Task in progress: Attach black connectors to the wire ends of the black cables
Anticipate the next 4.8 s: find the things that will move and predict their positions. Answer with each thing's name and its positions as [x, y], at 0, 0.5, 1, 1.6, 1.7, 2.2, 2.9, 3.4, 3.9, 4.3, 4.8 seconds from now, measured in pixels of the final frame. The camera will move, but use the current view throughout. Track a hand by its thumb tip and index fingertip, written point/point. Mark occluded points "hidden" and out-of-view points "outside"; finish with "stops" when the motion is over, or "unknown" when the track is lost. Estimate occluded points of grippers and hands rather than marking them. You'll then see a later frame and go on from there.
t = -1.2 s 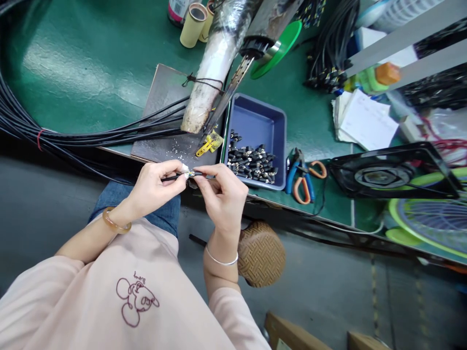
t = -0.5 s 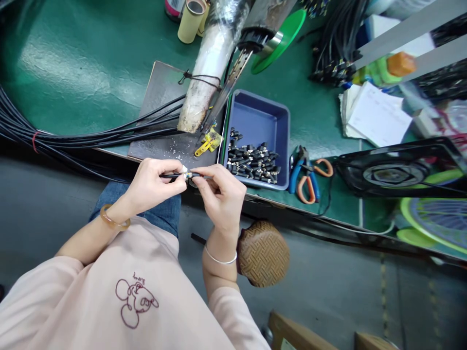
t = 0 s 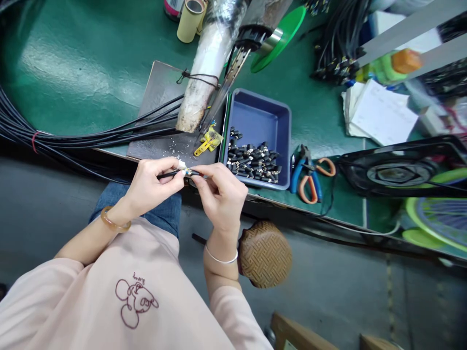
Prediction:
black cable: [168, 175] [169, 176] [173, 162] [176, 156] [175, 156] [173, 156] [175, 155] [175, 153] [175, 153] [172, 166] [166, 173]
black connector: [196, 173] [192, 175] [196, 158] [200, 151] [200, 149] [199, 150] [200, 149] [201, 148] [201, 147] [199, 159] [196, 170]
thin silver solder wire: hidden hidden [236, 155] [206, 160] [203, 157] [199, 155] [198, 153] [197, 152] [197, 154] hidden hidden
left hand: [182, 174]/[183, 178] [181, 177]/[181, 182] [186, 161]/[183, 166] [188, 154]/[185, 160] [188, 152]/[186, 159] [187, 153]/[185, 160] [189, 152]/[185, 159] [190, 151]/[186, 157] [188, 151]/[185, 157] [188, 163]/[183, 169] [193, 174]/[184, 181]
right hand: [192, 175]/[188, 173] [193, 178]/[184, 173] [266, 193]/[255, 182] [202, 158]/[203, 162] [202, 157]/[203, 161] [200, 158]/[200, 165] [199, 156]/[199, 160] [198, 154]/[198, 160] [199, 159]/[198, 167] [233, 160]/[228, 162] [199, 168]/[193, 172]

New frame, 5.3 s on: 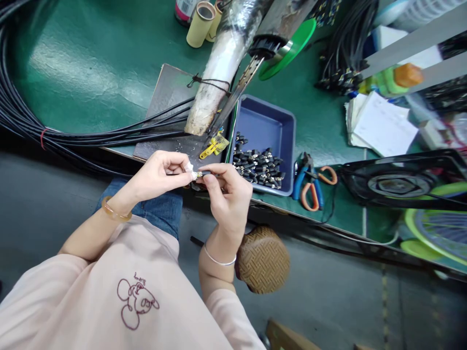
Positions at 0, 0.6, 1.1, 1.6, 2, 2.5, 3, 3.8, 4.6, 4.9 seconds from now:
black cable: [174, 173] [175, 164] [176, 159] [177, 156] [177, 154] [177, 155] [175, 162] [174, 173] [172, 165] [173, 163]
black connector: [204, 174] [204, 164] [204, 155] [206, 150] [205, 151] [206, 151] [204, 158] [207, 172] [204, 165] [202, 160]
thin silver solder wire: hidden [239, 148] [202, 160] [204, 155] [204, 157] [204, 159] [216, 151] [238, 136] [234, 142] [239, 137]
left hand: [198, 180]/[188, 183] [200, 166]/[197, 173] [199, 158]/[198, 163] [199, 153]/[199, 156] [199, 154]/[200, 158] [203, 154]/[199, 160] [198, 161]/[197, 166] [198, 174]/[201, 177] [197, 166]/[193, 169] [198, 162]/[192, 164]
right hand: [204, 173]/[197, 172] [258, 178]/[262, 172] [203, 166]/[203, 173] [204, 161]/[204, 168] [202, 158]/[202, 163] [202, 163]/[203, 170] [213, 166]/[213, 170] [209, 170]/[203, 174] [232, 171]/[236, 163] [224, 173]/[227, 174]

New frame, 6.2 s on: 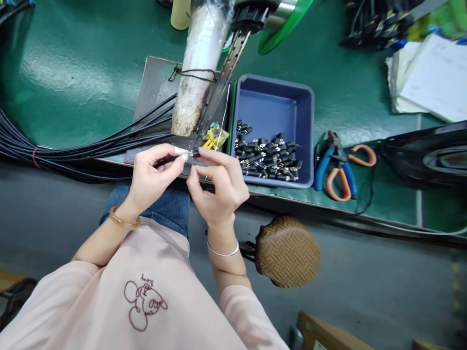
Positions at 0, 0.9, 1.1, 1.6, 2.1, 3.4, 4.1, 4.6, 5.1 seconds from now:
black cable: [165, 160] [164, 181] [160, 178] [180, 183] [163, 182] [167, 161] [167, 163] [166, 158] [166, 162]
black connector: [195, 154] [205, 170] [199, 179] [197, 177] [197, 181] [198, 154] [197, 155] [199, 152] [197, 157]
thin silver solder wire: [223, 126] [219, 135] hidden hidden hidden [196, 159] [195, 160] hidden hidden
left hand: [186, 158]/[187, 162] [187, 174]/[186, 181] [191, 180]/[183, 188] [185, 184]/[191, 185] [191, 186]/[188, 191] [194, 155]/[185, 162] [193, 160]/[183, 163] [196, 158]/[184, 160] [197, 164]/[185, 166]
right hand: [193, 167]/[191, 174] [206, 171]/[196, 176] [193, 182]/[189, 180] [195, 182]/[195, 188] [200, 178]/[196, 181] [198, 162]/[198, 171] [197, 161]/[198, 169] [197, 157]/[197, 165] [200, 164]/[199, 169]

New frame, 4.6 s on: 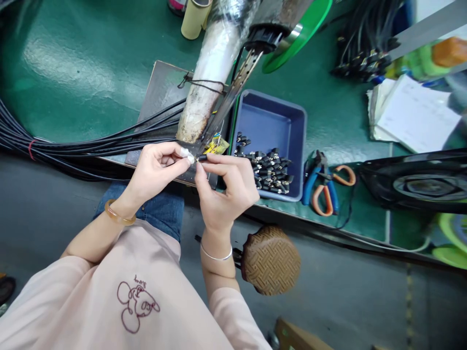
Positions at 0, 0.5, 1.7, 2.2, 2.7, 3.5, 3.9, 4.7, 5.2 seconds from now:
black cable: [169, 161] [169, 166] [170, 166] [170, 174] [164, 205] hidden hidden hidden hidden
black connector: [202, 158] [199, 163] [201, 158] [199, 170] [185, 218] hidden hidden hidden hidden
black cable: hidden hidden hidden hidden hidden [170, 146] [173, 230] [167, 179] [175, 182]
black connector: hidden hidden hidden hidden hidden hidden [271, 165] [198, 170] [206, 170]
thin silver solder wire: hidden hidden hidden hidden [273, 149] [248, 106] [248, 106] [210, 154] [214, 155]
left hand: [199, 164]/[187, 165] [199, 170]/[187, 171] [191, 163]/[187, 167] [190, 174]/[188, 179] [176, 210]/[179, 209] [159, 148]/[163, 152] [170, 227]/[169, 223] [196, 185]/[189, 181] [191, 180]/[193, 184]
right hand: [199, 164]/[199, 172] [202, 170]/[201, 176] [200, 171]/[200, 176] [202, 175]/[203, 180] [313, 229]/[350, 230] [248, 160]/[251, 164] [261, 157]/[266, 162] [198, 178]/[195, 180] [199, 179]/[199, 186]

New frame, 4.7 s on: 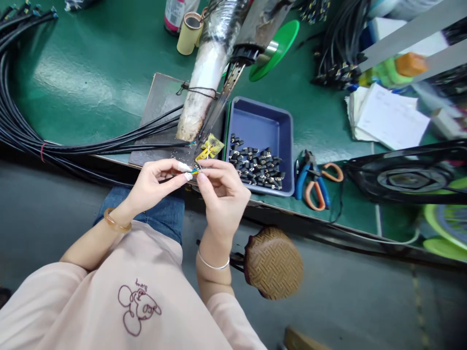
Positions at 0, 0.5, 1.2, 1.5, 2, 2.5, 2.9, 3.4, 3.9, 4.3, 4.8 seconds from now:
black connector: [198, 166] [206, 167] [210, 174] [205, 176] [211, 174] [210, 172] [205, 170] [201, 170] [205, 169] [197, 168] [199, 168]
thin silver solder wire: [208, 152] [212, 153] [224, 149] [219, 151] [217, 153] [216, 153] [211, 153] [211, 153] [212, 153] [213, 150] [209, 153]
left hand: [196, 179]/[190, 177] [192, 176]/[194, 180] [192, 179]/[190, 182] [190, 183]/[186, 187] [190, 184]/[184, 186] [190, 183]/[185, 185] [190, 184]/[185, 185] [191, 180]/[187, 180] [195, 176]/[183, 175] [191, 181]/[188, 183] [194, 180]/[188, 184]
right hand: [198, 174]/[196, 176] [200, 175]/[199, 182] [212, 181]/[210, 184] [208, 181]/[205, 184] [216, 179]/[214, 183] [210, 180]/[208, 183] [200, 180]/[198, 177] [197, 181]/[192, 175] [202, 179]/[198, 174] [193, 177]/[194, 177] [192, 181]/[191, 183]

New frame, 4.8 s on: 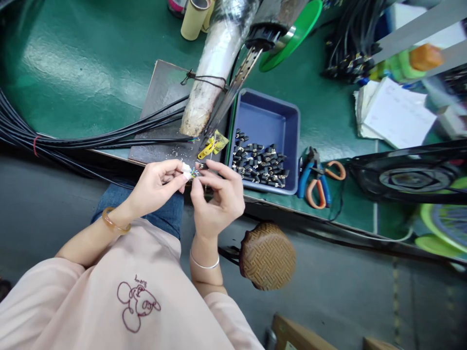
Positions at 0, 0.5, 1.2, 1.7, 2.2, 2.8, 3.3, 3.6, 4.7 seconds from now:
black cable: [169, 178] [169, 177] [172, 180] [171, 174] [172, 170] [175, 161] [177, 156] [177, 156] [172, 168]
black connector: [202, 165] [206, 169] [199, 167] [224, 165] [200, 164] [202, 156] [204, 152] [204, 152] [199, 165]
thin silver solder wire: [212, 149] [215, 150] [214, 152] [228, 146] [215, 152] [202, 161] [201, 156] [202, 156] [218, 145]
left hand: [197, 178]/[190, 182] [193, 179]/[187, 183] [189, 181]/[185, 185] [191, 175]/[186, 176] [192, 171]/[190, 175] [194, 162]/[188, 167] [197, 157]/[192, 160] [196, 157]/[193, 160] [192, 171]/[190, 173]
right hand: [194, 178]/[193, 180] [200, 181]/[200, 179] [196, 179]/[195, 178] [215, 177]/[216, 178] [209, 173]/[205, 177] [202, 165]/[201, 172] [203, 159]/[202, 166] [203, 160]/[201, 166] [202, 169]/[201, 173]

